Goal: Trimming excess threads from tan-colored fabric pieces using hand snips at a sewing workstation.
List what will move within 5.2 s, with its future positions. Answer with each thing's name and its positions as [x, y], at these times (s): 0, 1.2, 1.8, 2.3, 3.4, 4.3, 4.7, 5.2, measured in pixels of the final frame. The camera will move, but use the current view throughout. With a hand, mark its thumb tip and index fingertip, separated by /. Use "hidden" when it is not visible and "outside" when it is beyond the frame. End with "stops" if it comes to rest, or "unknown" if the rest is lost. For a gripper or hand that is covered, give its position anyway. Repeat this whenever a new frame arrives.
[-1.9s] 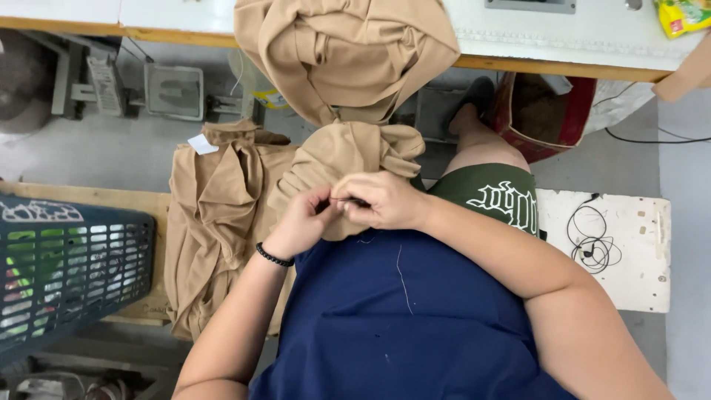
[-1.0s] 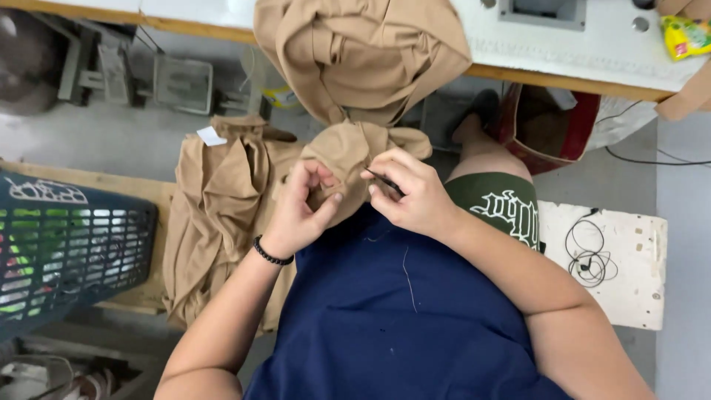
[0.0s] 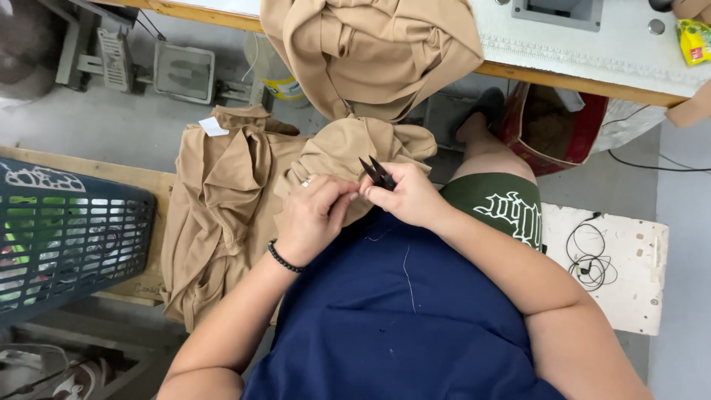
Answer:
black thread snips: [379, 174] [368, 192] [375, 181] [437, 123] [389, 147] [380, 188] [384, 187] [408, 166]
left hand: [353, 193]/[356, 192] [355, 222]/[349, 231] [353, 225]/[342, 226] [326, 225]/[318, 222] [350, 179]/[354, 169] [344, 185]/[350, 171] [353, 186]/[353, 176] [367, 181]/[367, 175]
right hand: [363, 188]/[362, 188] [370, 214]/[361, 220] [367, 198]/[364, 201] [423, 131]/[422, 134] [386, 146]/[367, 151] [371, 186]/[358, 175] [369, 181]/[363, 182] [398, 138]/[397, 166]

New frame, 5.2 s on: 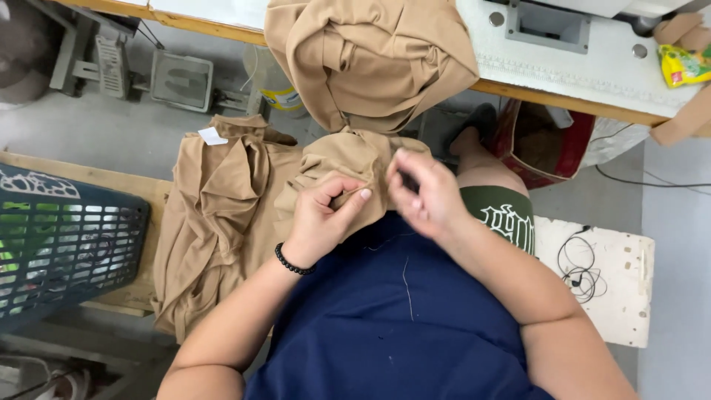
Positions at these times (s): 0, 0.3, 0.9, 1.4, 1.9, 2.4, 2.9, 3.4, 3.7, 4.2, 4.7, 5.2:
black thread snips: [407, 178] [418, 179] [395, 167] [407, 168] [406, 162] [406, 149] [430, 137] [387, 173] [379, 175] [379, 168] [609, 78] [397, 174]
tan garment: [351, 169] [355, 167] [360, 169] [354, 179] [351, 182] [342, 181] [347, 182] [346, 179] [350, 173] [358, 154] [362, 169] [353, 170]
left hand: [366, 192]/[366, 186] [366, 190]/[366, 188] [359, 203]/[366, 192] [363, 215]/[372, 196] [382, 226]/[382, 217] [367, 221]/[358, 226] [357, 233]/[355, 209] [373, 204]/[374, 198] [372, 201]/[374, 196] [354, 195]/[346, 182] [359, 190]/[351, 182] [363, 197]/[356, 185]
right hand: [397, 151]/[395, 178] [394, 182]/[392, 172] [382, 196]/[382, 199] [384, 182]/[387, 186] [388, 178]/[387, 177] [388, 160]/[389, 164] [405, 145]/[418, 160] [355, 173]/[394, 182] [369, 171]/[389, 187] [359, 187]/[355, 174] [582, 68]/[577, 97] [361, 191]/[380, 176]

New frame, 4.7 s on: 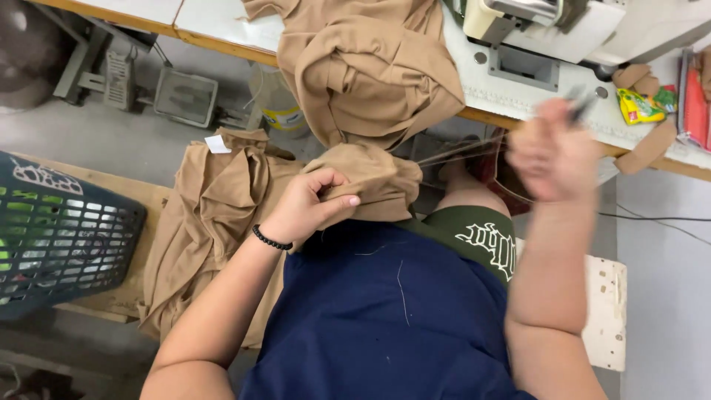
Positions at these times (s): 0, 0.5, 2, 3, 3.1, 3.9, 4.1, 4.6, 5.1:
black thread snips: [578, 109] [393, 185] [384, 201] [396, 193] [395, 194] [395, 178] [373, 209] [393, 175] [402, 183]
tan garment: [360, 180] [351, 180] [352, 177] [356, 172] [357, 174] [357, 174] [355, 178] [345, 189] [343, 194]
left hand: [356, 200]/[349, 191] [359, 206]/[353, 194] [360, 200]/[360, 188] [366, 200]/[366, 198] [367, 201]/[366, 199] [363, 201]/[364, 197] [343, 218]/[349, 213] [344, 225]/[334, 236] [360, 244]/[346, 245]
right hand: [555, 99]/[552, 123] [358, 199]/[377, 186] [378, 199]/[368, 189] [376, 205]/[375, 196] [377, 200]/[375, 195] [375, 195]/[374, 197] [351, 208]/[350, 212] [375, 185]/[376, 194] [379, 191]/[381, 193]

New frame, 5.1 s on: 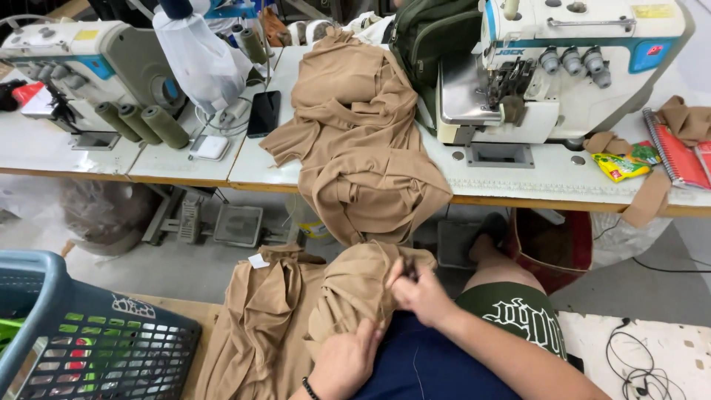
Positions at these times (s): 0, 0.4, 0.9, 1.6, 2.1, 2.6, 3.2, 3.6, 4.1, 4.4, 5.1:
black thread snips: [410, 270] [389, 304] [491, 216] [383, 260] [382, 272] [381, 286] [380, 286] [391, 278] [389, 280] [394, 279] [398, 268]
tan garment: [359, 288] [367, 282] [368, 278] [351, 278] stops
left hand: [381, 334]/[370, 337] [377, 322]/[371, 311] [359, 292]/[351, 284] [359, 288]/[359, 282] [357, 280]/[364, 276] [353, 281]/[359, 273] [360, 286]/[363, 279] [370, 292]/[372, 288] [364, 294]/[362, 290] [369, 296]/[369, 291] [370, 312]/[372, 307]
right hand: [391, 280]/[392, 282] [371, 327]/[383, 318] [463, 209]/[464, 213] [361, 282]/[374, 270] [380, 255]/[371, 240] [372, 286]/[362, 278] [368, 285]/[360, 279] [385, 267]/[381, 282] [376, 292]/[373, 288] [383, 292]/[384, 295] [387, 281]/[386, 282]

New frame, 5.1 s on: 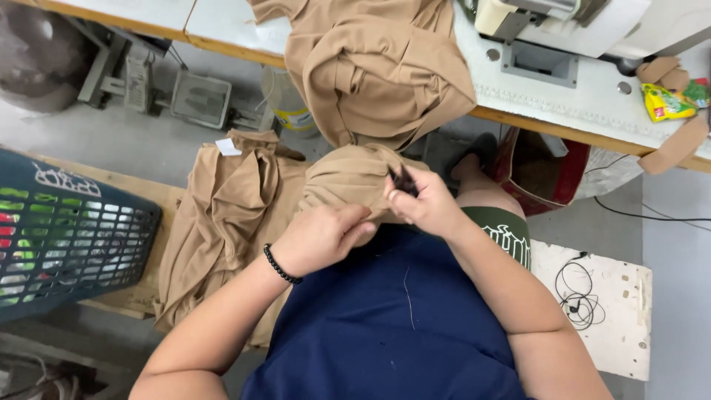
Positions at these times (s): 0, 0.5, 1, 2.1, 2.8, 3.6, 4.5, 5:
black thread snips: [403, 182] [391, 190] [380, 202] hidden [399, 165] [398, 213] [385, 216] [389, 213]
left hand: [366, 227]/[366, 221] [350, 227]/[349, 221] [380, 239]/[354, 197] [255, 202]/[250, 203] [357, 184]/[359, 182] [362, 209]/[367, 201] [352, 206]/[360, 199] [354, 208]/[360, 200]
right hand: [388, 194]/[386, 196] [382, 199]/[387, 200] [358, 218]/[384, 216] [639, 108]/[644, 124] [374, 182]/[391, 172] [384, 207]/[377, 200] [376, 215]/[368, 202] [381, 211]/[370, 203]

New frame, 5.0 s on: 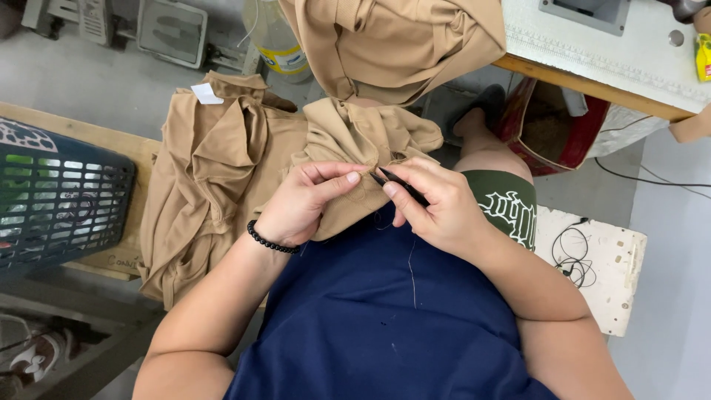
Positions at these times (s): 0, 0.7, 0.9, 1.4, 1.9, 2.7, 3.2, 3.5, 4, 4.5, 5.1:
black thread snips: [401, 186] [404, 183] [413, 171] [409, 190] [407, 190] [400, 174] [412, 180] [458, 168] [412, 177] [428, 183] [409, 187]
left hand: [357, 175]/[364, 164] [364, 176]/[370, 166] [369, 174]/[374, 163] [363, 173]/[370, 166] [360, 175]/[367, 167] [374, 170]/[378, 163] [378, 172]/[383, 168] [368, 169]/[374, 163] [373, 168]/[379, 163] [363, 169]/[370, 166] [369, 172]/[374, 167]
right hand: [392, 183]/[379, 173] [390, 181]/[382, 179] [405, 159]/[392, 177] [399, 188]/[386, 174] [395, 188]/[383, 177] [397, 173]/[390, 188] [385, 181]/[390, 162] [416, 164]/[416, 167] [382, 182]/[387, 159] [409, 171]/[396, 163] [395, 182]/[386, 170]

